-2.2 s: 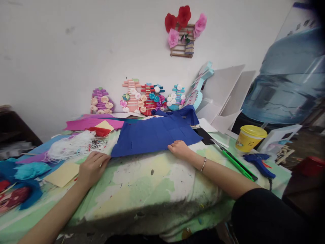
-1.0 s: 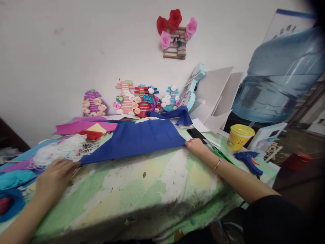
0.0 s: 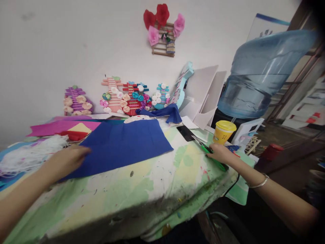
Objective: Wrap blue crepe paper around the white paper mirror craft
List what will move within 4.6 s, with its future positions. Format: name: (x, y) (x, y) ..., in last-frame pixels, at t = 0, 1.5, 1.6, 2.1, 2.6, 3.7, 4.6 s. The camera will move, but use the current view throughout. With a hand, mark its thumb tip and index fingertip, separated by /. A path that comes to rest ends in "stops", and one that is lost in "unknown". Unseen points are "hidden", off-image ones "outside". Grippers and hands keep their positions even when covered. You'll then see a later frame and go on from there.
large blue crepe paper sheet: (123, 143) (113, 144) stops
green thread snips: (204, 148) (181, 142) (181, 143) (183, 146) (185, 149) (182, 148) (181, 150)
left hand: (86, 156)/(92, 153) (155, 135)/(153, 134) (155, 136)/(156, 131) (168, 147)/(172, 145) stops
right hand: (208, 154)/(212, 153) (189, 141)/(179, 141) (190, 142)/(181, 142) (193, 146)/(183, 147) (195, 149)/(185, 149) (190, 148)/(180, 147) (191, 151)/(181, 149)

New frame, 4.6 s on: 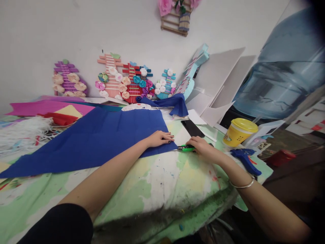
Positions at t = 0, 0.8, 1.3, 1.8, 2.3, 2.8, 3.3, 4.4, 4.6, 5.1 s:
large blue crepe paper sheet: (107, 134) (106, 133) (107, 133) (108, 133) (110, 132) (114, 131) (119, 131) (118, 134) stops
green thread snips: (186, 148) (184, 148) (185, 151) (187, 147) (189, 147) (194, 142) (200, 138) (193, 142) stops
left hand: (169, 142)/(175, 141) (170, 142)/(175, 140) (169, 142)/(175, 141) (173, 143)/(178, 138) (169, 144)/(174, 140) (176, 136)/(177, 135) (181, 133)/(188, 129) (172, 140)/(178, 140) (172, 140)/(178, 139) (172, 138)/(177, 136)
right hand: (197, 150)/(186, 147) (195, 150)/(184, 147) (199, 152)/(186, 149) (200, 148)/(189, 145) (201, 149)/(190, 146) (208, 144)/(194, 140) (215, 140)/(200, 135) (202, 143)/(192, 140) (207, 144)/(195, 140) (203, 142)/(192, 139)

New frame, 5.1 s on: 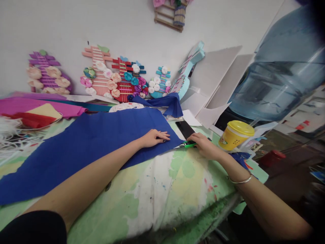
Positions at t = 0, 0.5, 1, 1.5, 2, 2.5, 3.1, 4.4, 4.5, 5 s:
green thread snips: (188, 144) (183, 145) (186, 148) (181, 146) (185, 145) (181, 147) stops
left hand: (165, 141)/(171, 139) (165, 139)/(169, 137) (165, 143)/(169, 141) (165, 142)/(169, 140) (164, 136)/(166, 133) (156, 146)/(162, 140) (155, 159)/(165, 140) (159, 165)/(169, 144) unknown
right hand: (198, 146)/(186, 142) (192, 147)/(181, 143) (197, 151)/(185, 146) (190, 149)/(179, 143) (195, 149)/(183, 144) (190, 148)/(178, 144) (189, 146)/(176, 142) (195, 150)/(181, 146) (192, 150)/(180, 146) (191, 149)/(179, 144)

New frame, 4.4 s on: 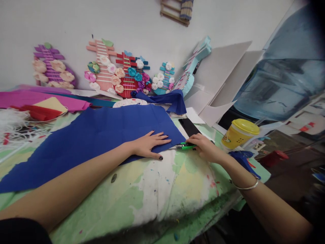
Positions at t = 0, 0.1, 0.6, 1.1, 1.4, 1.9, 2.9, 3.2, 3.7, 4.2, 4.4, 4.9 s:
green thread snips: (185, 146) (185, 146) (184, 144) (179, 145) (184, 147) (183, 146) (178, 145) (177, 144) (179, 143) (179, 146) (180, 146) (180, 150)
right hand: (198, 147)/(185, 143) (195, 147)/(183, 143) (194, 146)/(183, 141) (189, 147)/(177, 143) (196, 149)/(182, 145) (194, 148)/(181, 144) (189, 146)/(176, 143) (189, 147)/(176, 142) (191, 146)/(178, 141) (191, 146)/(177, 143) (193, 147)/(178, 144) (193, 151)/(179, 146)

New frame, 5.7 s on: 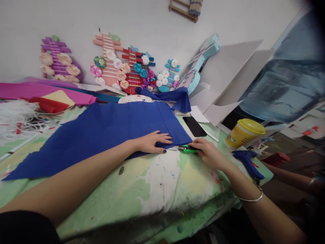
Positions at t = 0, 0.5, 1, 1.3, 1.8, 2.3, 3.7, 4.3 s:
green thread snips: (186, 149) (187, 147) (183, 147) (182, 148) (181, 147) (184, 150) (171, 149) (174, 149)
left hand: (165, 153)/(174, 143) (163, 139)/(171, 139) (162, 141)/(170, 142) (163, 143)/(170, 143) (162, 142)/(170, 141) (162, 142)/(170, 142) (161, 141)/(170, 141) (162, 136)/(169, 132)
right hand: (201, 153)/(187, 146) (202, 151)/(187, 145) (196, 150)/(181, 144) (196, 151)/(180, 146) (194, 150)/(180, 145) (196, 153)/(183, 147) (183, 149)/(168, 146) (188, 151)/(173, 146)

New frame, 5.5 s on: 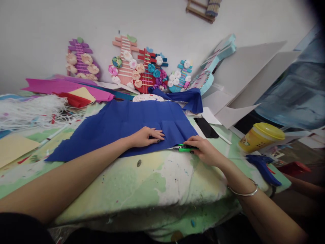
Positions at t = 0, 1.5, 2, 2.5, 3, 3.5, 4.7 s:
green thread snips: (183, 148) (183, 150) (183, 148) (181, 149) (178, 148) (180, 147) (176, 150)
left hand: (160, 141)/(165, 140) (159, 144)/(167, 141) (158, 140)/(164, 138) (158, 137)/(163, 134) (154, 136)/(156, 125) (158, 126)/(154, 122) (161, 136)/(166, 127)
right hand: (196, 151)/(181, 145) (198, 154)/(183, 147) (195, 152)/(181, 146) (193, 152)/(180, 146) (191, 151)/(177, 145) (190, 151)/(178, 144) (189, 152)/(175, 147)

